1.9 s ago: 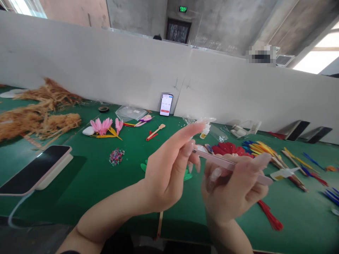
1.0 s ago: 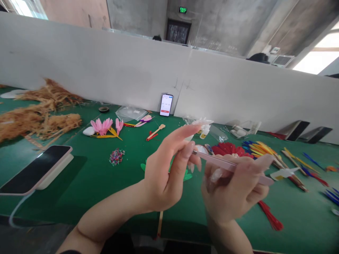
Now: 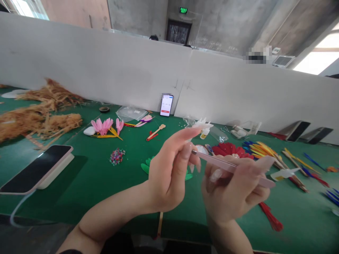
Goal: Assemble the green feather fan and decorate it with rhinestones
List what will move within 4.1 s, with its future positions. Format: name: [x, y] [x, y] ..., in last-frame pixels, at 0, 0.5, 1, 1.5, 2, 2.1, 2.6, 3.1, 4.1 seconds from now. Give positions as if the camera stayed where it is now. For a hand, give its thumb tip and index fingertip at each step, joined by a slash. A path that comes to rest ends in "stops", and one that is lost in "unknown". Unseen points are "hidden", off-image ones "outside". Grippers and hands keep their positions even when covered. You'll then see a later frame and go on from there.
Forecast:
pink tweezers: [234, 169] [218, 167] [193, 146] [182, 135] [181, 133] [180, 133] [180, 135] [178, 134] [166, 140]
left hand: [186, 152]/[205, 126] [208, 157]/[222, 136] [205, 151]/[204, 129] [195, 141]/[187, 114] [197, 139]/[183, 109] [196, 137]/[177, 104] [192, 134]/[174, 106] [194, 140]/[174, 113] [184, 138]/[188, 156]
right hand: [258, 158]/[218, 184] [222, 148]/[212, 177] [234, 142]/[203, 168] [180, 174]/[175, 176] [191, 170]/[179, 165] [191, 171]/[177, 165] [184, 168]/[174, 166] [184, 166]/[172, 164] [190, 157]/[182, 160]

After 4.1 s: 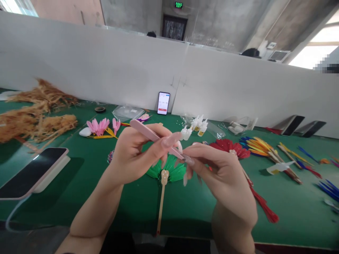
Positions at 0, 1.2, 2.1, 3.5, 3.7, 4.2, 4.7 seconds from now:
pink tweezers: [159, 140] [161, 152] [167, 131] [157, 142] [157, 144] [160, 146] [153, 138]
left hand: [175, 137]/[180, 155] [169, 149]/[185, 143] [171, 115]/[183, 133] [176, 135]/[187, 139] [177, 137]/[188, 143] [180, 140]/[190, 146] [165, 129]/[179, 138]
right hand: [184, 156]/[176, 159] [204, 159]/[198, 147] [197, 159]/[190, 154] [194, 156]/[188, 156] [194, 154]/[188, 156] [194, 155]/[191, 158] [198, 156]/[195, 160]

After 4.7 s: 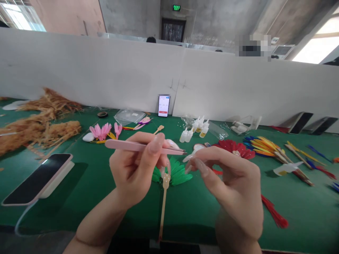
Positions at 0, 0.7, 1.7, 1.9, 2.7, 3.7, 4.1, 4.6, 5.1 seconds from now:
pink tweezers: [146, 148] [146, 146] [157, 149] [165, 159] [160, 168] [160, 179] [163, 185] [156, 182] [157, 185]
left hand: [157, 139]/[172, 147] [156, 135]/[172, 142] [180, 147]/[179, 156] [186, 152]/[188, 151] [191, 153]/[197, 152] [196, 160]/[203, 151] [198, 165]/[206, 150] [199, 160]/[205, 157] [196, 157]/[205, 158]
right hand: [194, 163]/[191, 167] [193, 160]/[183, 160] [181, 154]/[188, 137] [184, 153]/[189, 136] [188, 156]/[199, 142] [190, 159]/[208, 143] [190, 159]/[208, 143] [190, 161]/[208, 147] [191, 160]/[208, 147]

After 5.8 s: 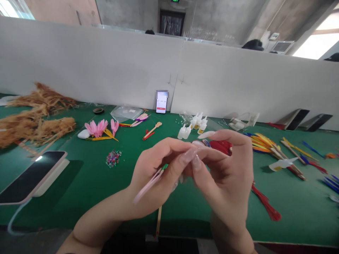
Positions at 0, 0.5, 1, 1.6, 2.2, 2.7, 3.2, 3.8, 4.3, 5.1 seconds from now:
pink tweezers: [150, 184] [151, 181] [151, 178] [153, 181] [154, 180] [151, 172] [151, 161] [151, 168] [148, 173] [152, 171]
left hand: [192, 154]/[200, 156] [193, 154]/[200, 156] [194, 157]/[197, 158] [189, 161]/[195, 158] [187, 159]/[194, 159] [193, 156]/[190, 162] [197, 157]/[190, 164] [203, 166]/[195, 164] [199, 170]/[204, 143] [204, 186]/[195, 150]
right hand: [186, 159]/[210, 141] [186, 160]/[209, 141] [186, 159]/[209, 138] [185, 162]/[211, 135] [185, 159]/[210, 136] [183, 162]/[208, 136] [181, 164]/[204, 136] [181, 164]/[198, 135] [184, 159]/[191, 138] [183, 161]/[190, 134]

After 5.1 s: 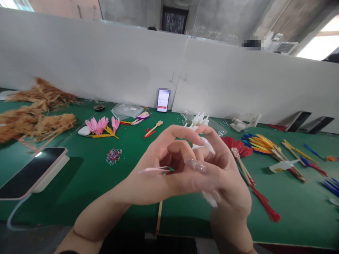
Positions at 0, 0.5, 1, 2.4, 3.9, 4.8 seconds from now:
pink tweezers: [157, 170] [154, 177] [164, 171] [160, 175] [133, 158] [156, 159]
left hand: [211, 187]/[202, 150] [204, 176]/[200, 153] [203, 161]/[193, 154] [198, 151]/[190, 163] [180, 137]/[164, 162] [191, 157]/[188, 155]
right hand: [189, 161]/[196, 133] [188, 158]/[188, 137] [188, 153]/[222, 132] [191, 150]/[213, 133] [181, 159]/[200, 133] [188, 151]/[196, 132]

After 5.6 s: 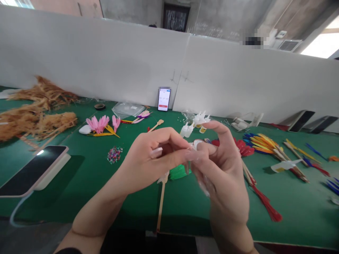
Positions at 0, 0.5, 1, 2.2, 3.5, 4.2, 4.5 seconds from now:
pink tweezers: [157, 152] [159, 148] [157, 144] [159, 151] [163, 214] [165, 189] [174, 191]
left hand: [197, 154]/[190, 155] [198, 147]/[182, 158] [192, 137]/[189, 155] [194, 150]/[185, 159] [182, 170]/[171, 184] [199, 169]/[184, 183] [194, 160]/[184, 172]
right hand: [191, 149]/[203, 127] [188, 153]/[210, 126] [192, 149]/[211, 121] [192, 153]/[215, 123] [185, 182]/[191, 125] [196, 180]/[195, 122] [196, 164]/[207, 116]

